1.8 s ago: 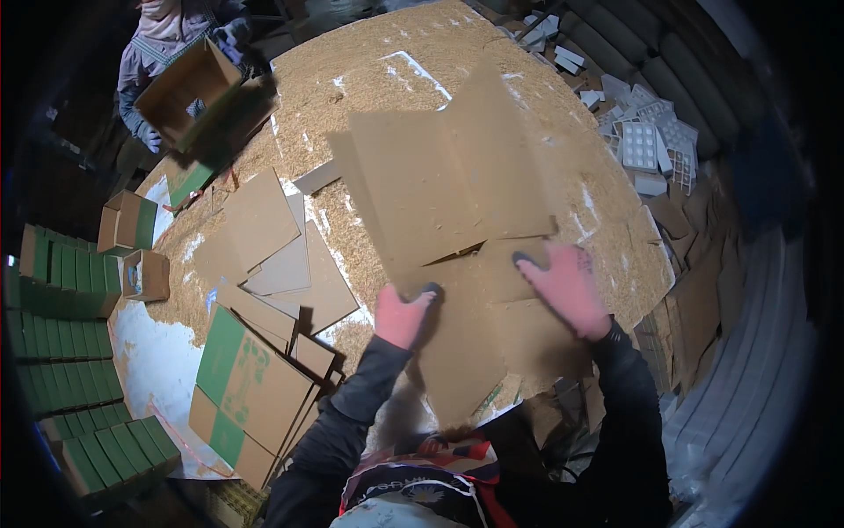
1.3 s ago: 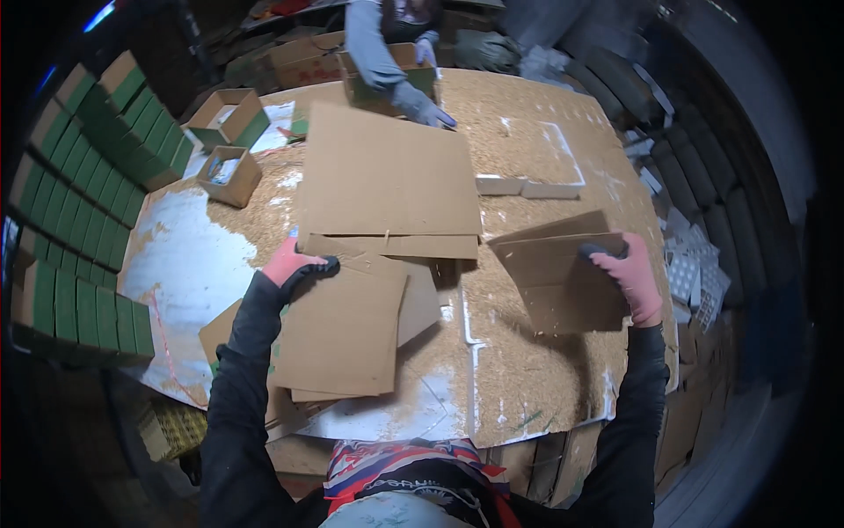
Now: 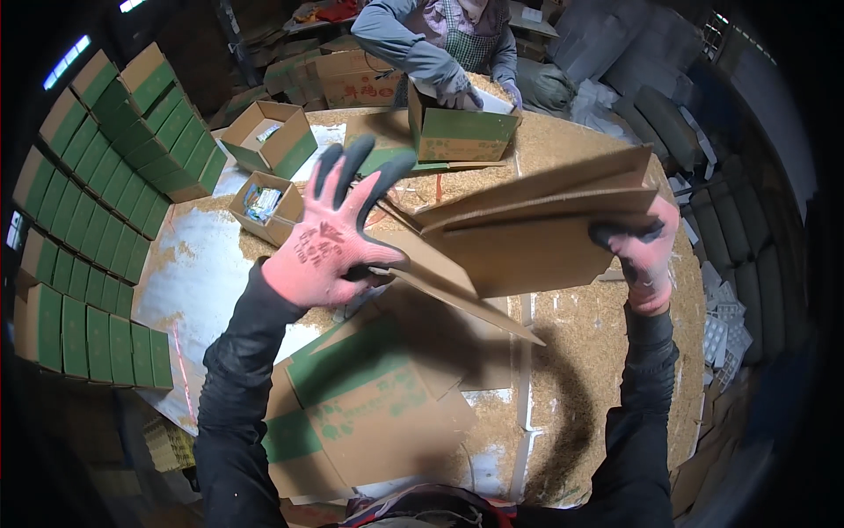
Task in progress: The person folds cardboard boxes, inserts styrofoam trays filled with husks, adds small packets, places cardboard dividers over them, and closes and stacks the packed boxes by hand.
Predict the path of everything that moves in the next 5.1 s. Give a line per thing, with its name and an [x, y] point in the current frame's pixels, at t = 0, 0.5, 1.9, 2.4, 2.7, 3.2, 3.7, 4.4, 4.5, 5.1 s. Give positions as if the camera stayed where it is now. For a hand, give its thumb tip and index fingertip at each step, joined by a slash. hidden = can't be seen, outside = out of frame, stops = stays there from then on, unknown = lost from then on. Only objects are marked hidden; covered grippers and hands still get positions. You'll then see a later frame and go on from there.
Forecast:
bunch of brown cardboard sheets: [442, 277] [524, 249] [581, 289] stops
small bunch of brown cardboard sheets: [541, 227] [609, 254] hidden hidden hidden hidden hidden hidden hidden hidden
green and brown cardboard box: [363, 403] [363, 403] [394, 442] [391, 412] [419, 395] [409, 419] [383, 446] [359, 413] [355, 413] [351, 416]
left hand: [376, 279]/[397, 262] [416, 252]/[399, 216] [267, 435]/[274, 418] [289, 385]/[289, 340] [438, 415]/[471, 398] [340, 396]/[301, 335] [287, 403]/[282, 381] [285, 371]/[282, 353] [280, 369]/[277, 351] [275, 369]/[273, 356]
right hand: [603, 240]/[601, 206] [650, 262]/[662, 252] [437, 502]/[424, 488] [492, 481]/[483, 480] [502, 497]/[472, 470] [466, 452]/[507, 403] [472, 478]/[497, 454] outside [585, 524]/[600, 516] [513, 511]/[521, 500]

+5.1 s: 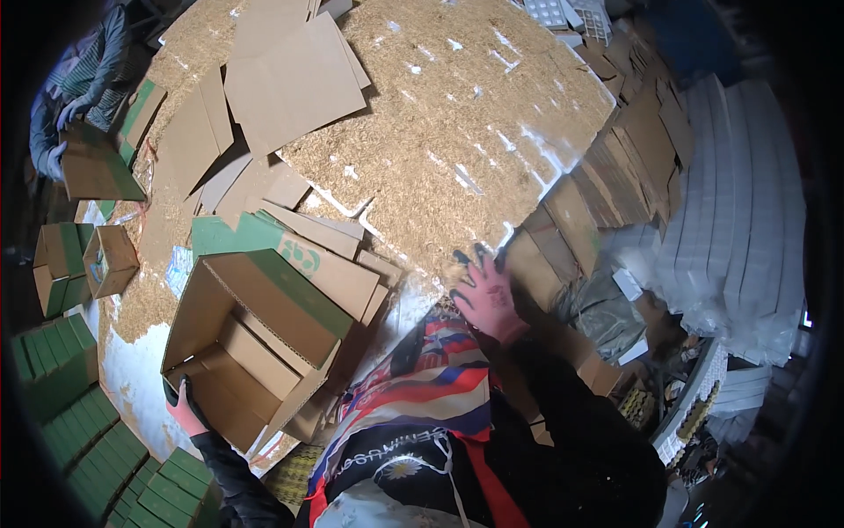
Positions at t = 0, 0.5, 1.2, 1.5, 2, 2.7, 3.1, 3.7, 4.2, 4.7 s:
green and brown cardboard box: [253, 350] [258, 344] [327, 320] [315, 318] [293, 273] [292, 279] [292, 279] [292, 279] [292, 279] [275, 270]
white foam tray of husks: [433, 231] [435, 238] [169, 338] [247, 299] [270, 295] [283, 286] [283, 286] [283, 286] [283, 286] hidden
small printed packets: hidden hidden [181, 279] [181, 279] [181, 279] [185, 273] [190, 276] [166, 272] [260, 281] hidden
brown cardboard divider: hidden hidden hidden [296, 62] [296, 62] [296, 62] [296, 62] [287, 53] [202, 33] [263, 296]
left hand: [181, 379]/[176, 372] [187, 378]/[181, 373] [213, 278]/[209, 270] [197, 290]/[190, 281] [203, 307]/[185, 293] [178, 290]/[169, 292] [195, 297]/[189, 299] [168, 294]/[162, 299] [230, 303]/[198, 275] [206, 313]/[174, 301]
right hand: [460, 295]/[456, 278] [481, 250]/[499, 237] [258, 264]/[236, 260] [286, 236]/[276, 199] [321, 278]/[295, 263] [174, 223]/[167, 221] [176, 251]/[171, 248] [286, 145]/[245, 102] [116, 50]/[113, 9] [291, 347]/[286, 318]

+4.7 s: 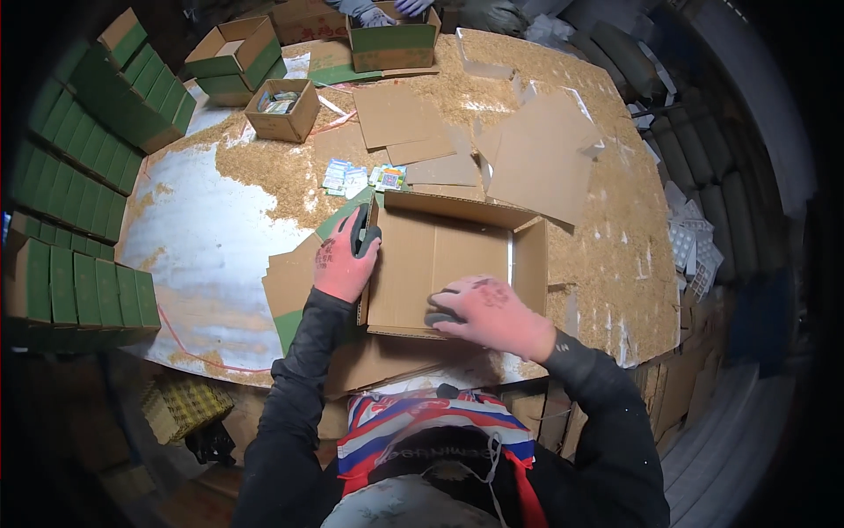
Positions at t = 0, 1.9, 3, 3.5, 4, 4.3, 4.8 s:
green and brown cardboard box: [303, 297] [353, 293] [362, 239] [356, 252] [376, 261] [370, 278] [361, 284]
left hand: [379, 239]/[358, 203] [232, 315]/[239, 313] [264, 316]/[275, 327] [289, 270]/[299, 243] [389, 278]/[424, 258] [384, 218]/[407, 169] [279, 364]/[300, 331]
right hand: [444, 323]/[450, 303] [341, 255]/[349, 216] [422, 253]/[408, 215] [413, 280]/[400, 253] [406, 340]/[389, 322] [425, 274]/[472, 218] [466, 263]/[461, 244]

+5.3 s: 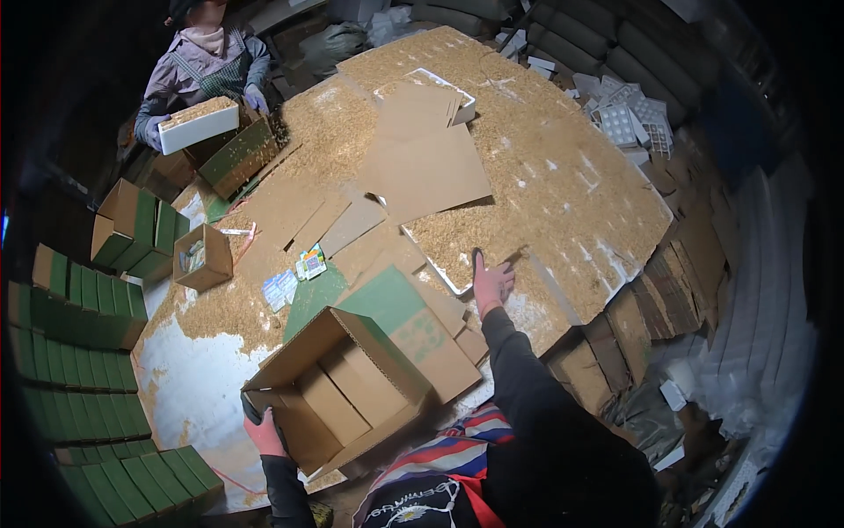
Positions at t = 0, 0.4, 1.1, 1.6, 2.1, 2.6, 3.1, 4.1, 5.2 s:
green and brown cardboard box: [336, 389] [340, 385] [372, 388] [385, 344] [384, 341] [384, 341] [384, 341] [349, 336] hidden
white foam tray of husks: [462, 244] [449, 222] [357, 329] [379, 351] [388, 344] [388, 344] [388, 344] hidden hidden
small printed packets: [310, 263] [310, 263] [310, 263] [310, 263] [310, 263] [293, 269] [362, 333] hidden hidden
brown cardboard divider: hidden hidden hidden hidden [354, 142] [342, 133] [255, 244] [319, 394] hidden
left hand: [268, 406]/[252, 399] [271, 401]/[255, 396] [294, 323]/[283, 312] [311, 332]/[289, 311] [292, 281]/[271, 278] [293, 287]/[284, 282] [354, 361]/[341, 324] [311, 370]/[290, 352] unknown
right hand: [479, 256]/[511, 262] [490, 216]/[490, 221] [415, 306]/[405, 280] [392, 343]/[373, 312] [425, 247]/[410, 227] [386, 172]/[380, 159] [433, 291]/[427, 258] [387, 336]/[400, 281] [144, 485]/[122, 454]

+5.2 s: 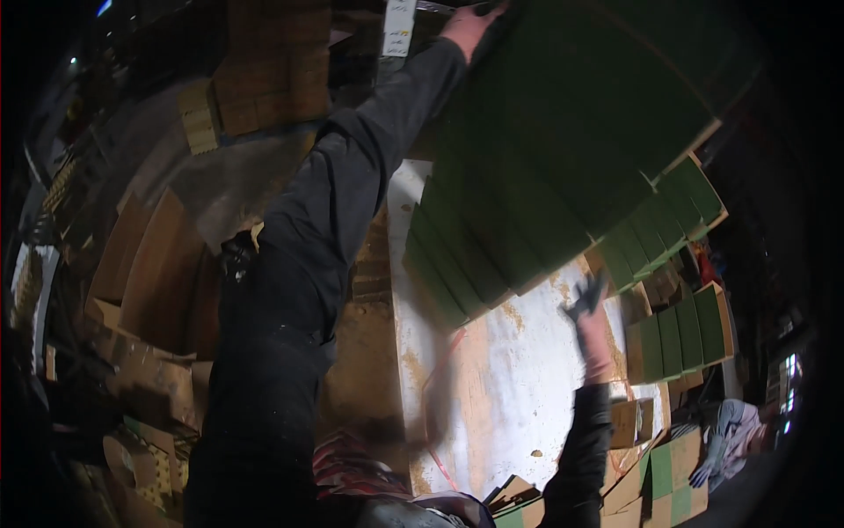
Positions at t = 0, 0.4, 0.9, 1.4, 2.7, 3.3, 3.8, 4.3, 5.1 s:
green and brown cardboard box: [620, 59] [523, 43] [495, 11] [500, 44] hidden hidden hidden hidden hidden
stack of green boxes: [514, 185] [483, 169] [462, 125] [467, 121] [511, 170] stops
left hand: [503, 7]/[504, 12] [412, 4]/outside [463, 4]/outside [463, 23]/outside outside outside outside outside outside
right hand: [572, 302]/[599, 269] [422, 293]/[466, 292] [403, 209]/[434, 216] [415, 205]/[442, 195] outside outside outside outside outside

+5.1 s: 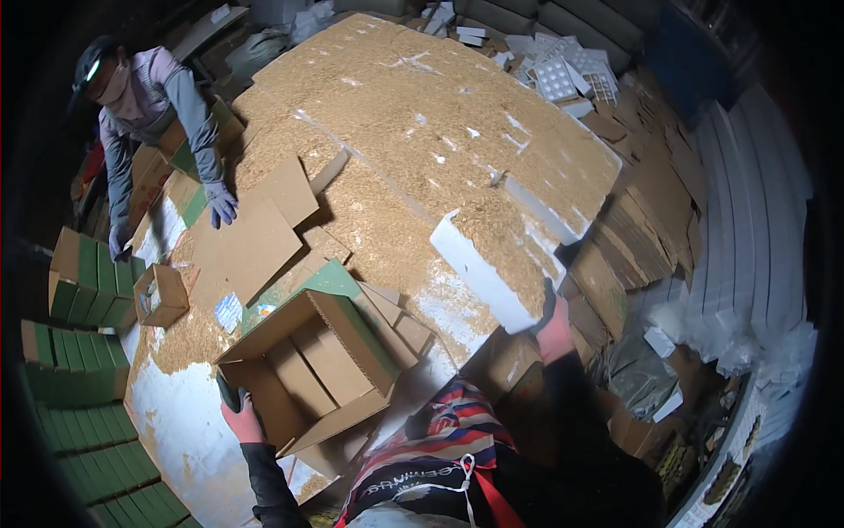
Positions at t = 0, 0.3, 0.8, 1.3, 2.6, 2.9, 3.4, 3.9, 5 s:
green and brown cardboard box: [310, 370] [327, 373] [341, 329] [308, 366] [325, 345] [325, 345] [325, 345] [325, 345] [325, 211]
white foam tray of husks: [498, 261] [305, 290] [327, 343] [302, 350] [302, 350] [302, 350] [302, 350] hidden hidden
brown cardboard divider: hidden hidden [251, 248] [251, 248] [268, 248] [280, 263] [280, 220] [304, 332] hidden
left hand: [246, 390]/[229, 375] [267, 359]/[249, 340] [267, 355]/[250, 343] [243, 405]/[224, 386] [229, 332]/[218, 330] [235, 318]/[226, 319] [225, 316]/[221, 320] [189, 376]/[176, 363] [165, 369]/[156, 377]
right hand: [546, 277]/[536, 270] [418, 291]/[402, 272] [377, 310]/[371, 281] [431, 303]/[444, 263] [274, 220]/[256, 200] [281, 226]/[279, 213] [311, 188]/[313, 184] [360, 362]/[354, 360] [365, 264]/[373, 257]

